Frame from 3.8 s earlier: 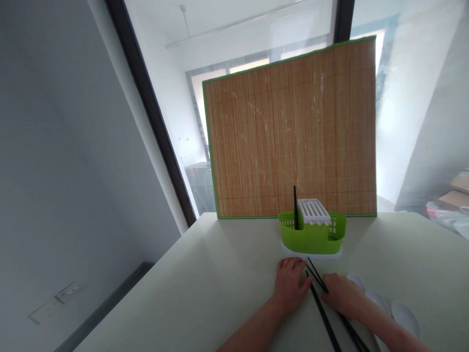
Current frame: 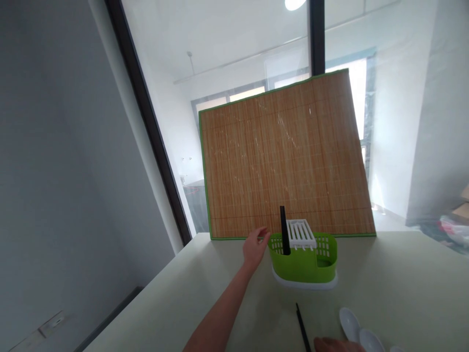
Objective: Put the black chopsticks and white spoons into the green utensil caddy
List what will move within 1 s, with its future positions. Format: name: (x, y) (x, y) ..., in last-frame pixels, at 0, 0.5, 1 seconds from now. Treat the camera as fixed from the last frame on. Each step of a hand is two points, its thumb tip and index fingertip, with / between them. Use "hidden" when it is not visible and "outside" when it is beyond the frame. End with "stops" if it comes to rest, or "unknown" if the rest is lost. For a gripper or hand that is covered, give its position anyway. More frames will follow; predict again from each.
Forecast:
pair of black chopsticks: (304, 333) (300, 323) (298, 315)
left hand: (270, 235)/(268, 230) (267, 279)/(271, 285) (293, 307)/(296, 320)

